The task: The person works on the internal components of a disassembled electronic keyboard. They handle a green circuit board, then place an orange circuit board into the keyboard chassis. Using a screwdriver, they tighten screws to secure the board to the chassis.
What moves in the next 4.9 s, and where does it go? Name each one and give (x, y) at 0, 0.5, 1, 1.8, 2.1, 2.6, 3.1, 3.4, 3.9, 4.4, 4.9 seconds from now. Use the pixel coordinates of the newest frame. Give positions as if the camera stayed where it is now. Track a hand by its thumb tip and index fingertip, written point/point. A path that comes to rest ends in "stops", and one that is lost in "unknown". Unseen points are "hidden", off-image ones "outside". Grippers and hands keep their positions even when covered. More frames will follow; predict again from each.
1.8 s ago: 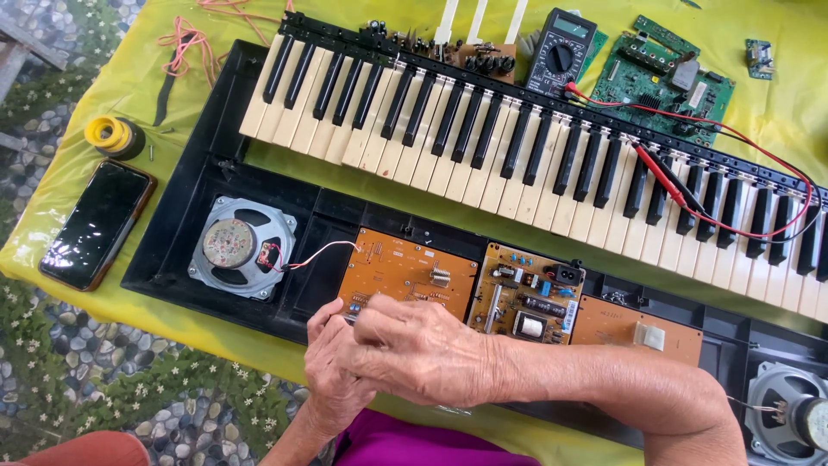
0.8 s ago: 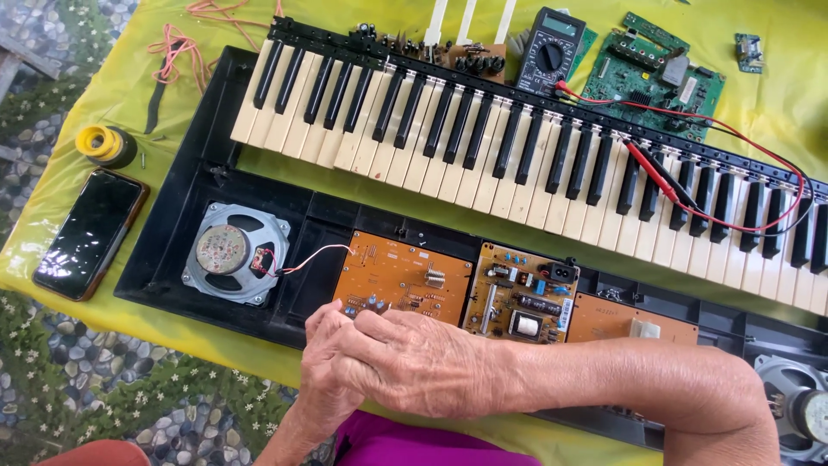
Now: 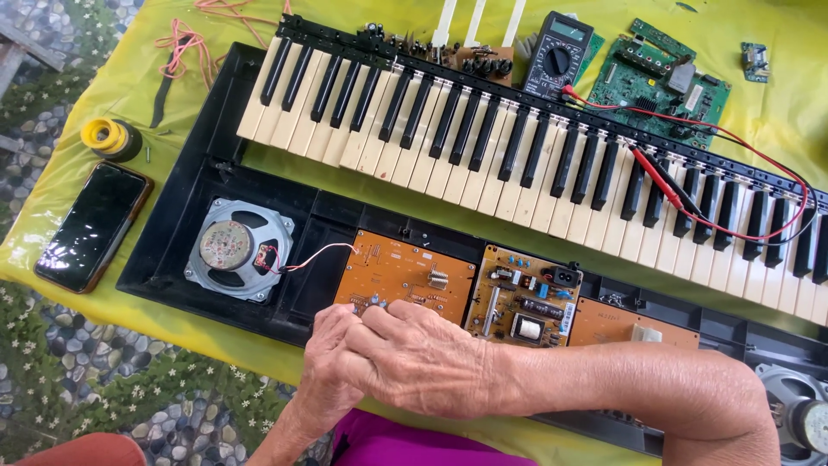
clear-handled screwdriver with a brass cap: hidden hidden hidden (341, 343) (329, 344) (320, 349) (328, 344) (348, 359) (313, 362) (300, 368) (299, 352)
left hand: (373, 344)/(369, 352) (372, 340)/(365, 351) (369, 338)/(364, 344) (369, 340)/(367, 334) (367, 340)/(365, 335) (367, 340)/(366, 332) (367, 335)/(363, 328) (380, 353)/(373, 337) (351, 346)/(344, 337) (343, 348)/(336, 340) (343, 329)/(339, 321)
right hand: (350, 358)/(353, 363) (360, 346)/(360, 357) (363, 338)/(369, 353) (382, 325)/(395, 325) (395, 328)/(397, 323) (406, 303)/(414, 310) (429, 234)/(424, 221) (394, 303)/(391, 301) (370, 341)/(383, 341) (353, 341)/(367, 338) (429, 235)/(419, 227)

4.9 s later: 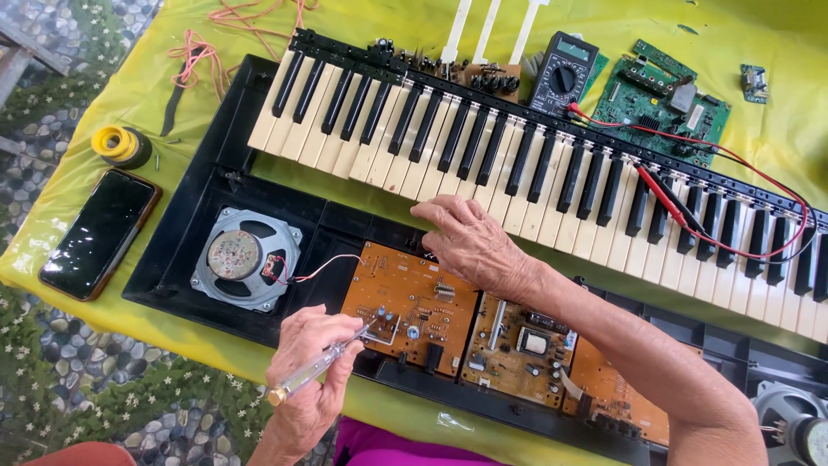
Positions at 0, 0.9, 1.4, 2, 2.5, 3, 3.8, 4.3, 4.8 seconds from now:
clear-handled screwdriver with a brass cap: (314, 366) (310, 350) (303, 348) (308, 343) hidden hidden hidden hidden hidden
left hand: (358, 344)/(354, 336) (325, 344)/(321, 338) (318, 341)/(316, 336) (310, 334)/(318, 336) (317, 327)/(314, 345) (333, 332)/(319, 322) (323, 331)/(314, 325) (325, 344)/(308, 343) (312, 337)/(320, 338)
right hand: (440, 250)/(431, 241) (309, 353)/(312, 337) (301, 350)/(305, 337) (289, 362)/(307, 335) (284, 352)/(293, 349) (297, 335)/(281, 337) (297, 340)/(297, 337) (289, 361)/(295, 360) (311, 353)/(281, 357)

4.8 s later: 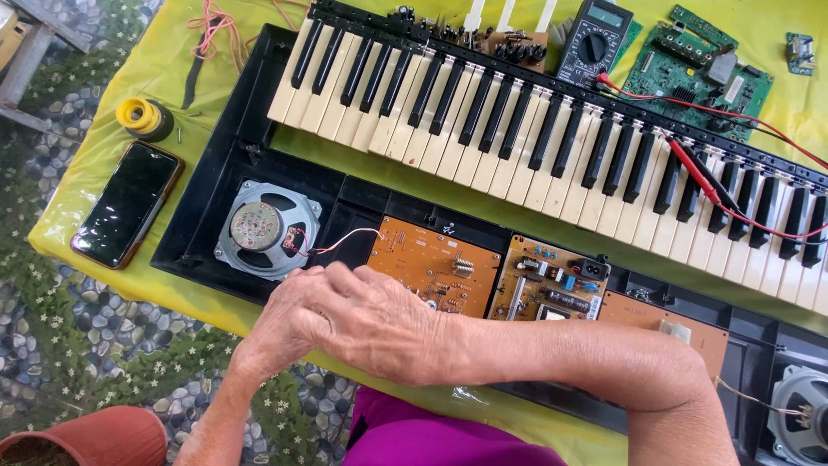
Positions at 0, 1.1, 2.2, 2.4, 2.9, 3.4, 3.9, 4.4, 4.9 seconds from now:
clear-handled screwdriver with a brass cap: hidden hidden (504, 211) (497, 210) (496, 245) (496, 279) (492, 287) (489, 295) (486, 302)
left hand: (331, 308)/(339, 309) (361, 313)/(344, 299) (437, 225)/(449, 214) (440, 223)/(455, 211) (426, 268)/(427, 271) (469, 298)/(462, 295) (464, 303)/(454, 297) (473, 294)/(457, 305) (477, 291)/(474, 297)
right hand: (332, 319)/(303, 321) (329, 302)/(342, 301) (509, 212)/(508, 197) (507, 211)/(507, 204) (437, 249)/(431, 239) (481, 285)/(494, 275) (482, 289)/(490, 283) (478, 293)/(480, 292) (471, 304)/(493, 294)

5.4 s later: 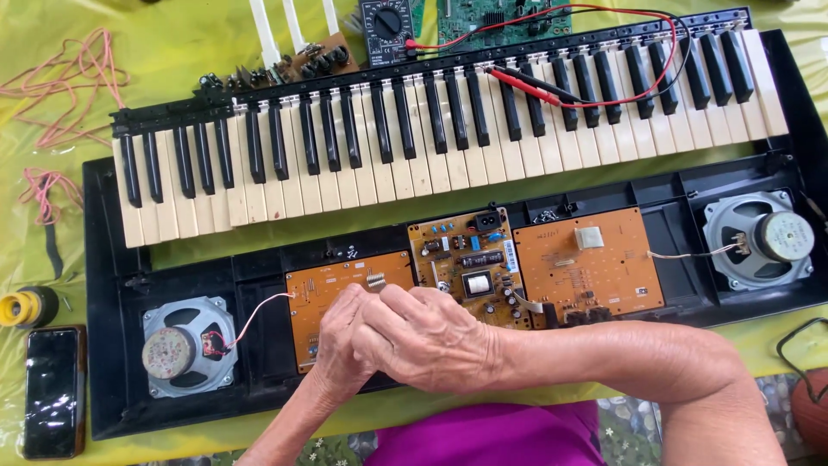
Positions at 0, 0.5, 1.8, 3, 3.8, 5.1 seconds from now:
clear-handled screwdriver with a brass cap: (366, 340) (370, 350) hidden (465, 285) (475, 255) (364, 309)
left hand: (376, 311)/(381, 325) (405, 349)/(378, 316) (387, 315)/(382, 311) (378, 294)/(386, 303) (321, 252)/(314, 252) (343, 307)/(346, 303)
right hand: (373, 324)/(377, 339) (352, 339)/(389, 331) (390, 311)/(389, 302) (460, 282)/(456, 274) (476, 258)/(482, 241) (344, 326)/(341, 310)

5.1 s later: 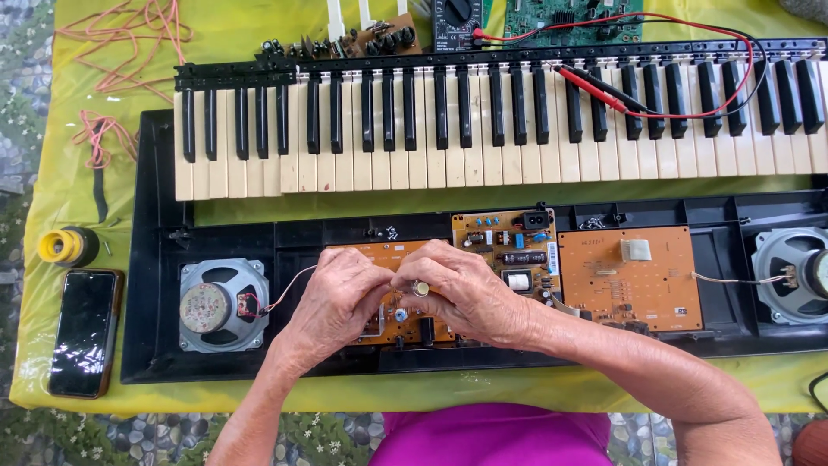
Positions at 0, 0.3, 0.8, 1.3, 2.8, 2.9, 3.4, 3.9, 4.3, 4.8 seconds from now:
clear-handled screwdriver with a brass cap: (418, 287) (417, 288) (416, 289) (370, 290) hidden hidden hidden hidden hidden (302, 284)
left hand: (390, 284)/(392, 280) (392, 285)/(394, 282) (388, 284)/(392, 282) (385, 291)/(380, 284) (370, 287)/(365, 289) (373, 283)/(368, 286) (368, 284)/(367, 283) (366, 253)/(362, 254) (356, 237)/(364, 225) (319, 292)/(321, 287)
right hand: (397, 301)/(395, 284) (396, 302)/(392, 285) (396, 299)/(392, 282) (355, 298)/(362, 285) (364, 296)/(362, 270) (358, 290)/(359, 281) (384, 286)/(365, 281) (444, 233)/(412, 228) (428, 237)/(399, 230) (300, 297)/(293, 277)

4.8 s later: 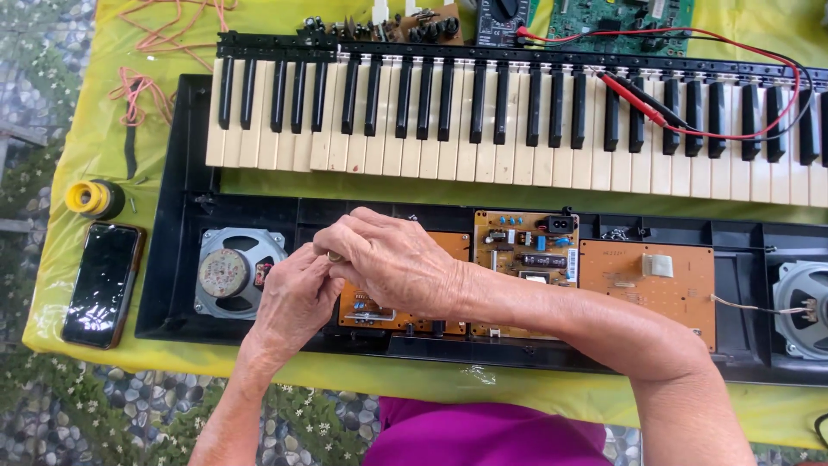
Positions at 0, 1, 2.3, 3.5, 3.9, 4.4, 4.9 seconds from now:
left hand: (342, 269)/(344, 265) (332, 274)/(331, 276) (325, 254)/(322, 271) (339, 299)/(330, 316) (345, 277)/(325, 260) (335, 283)/(317, 281) (302, 278)/(302, 271)
right hand: (329, 269)/(325, 248) (316, 275)/(318, 260) (309, 282)/(301, 284) (324, 232)/(324, 248) (315, 261)/(306, 256) (304, 275)/(320, 279) (308, 255)/(311, 268)

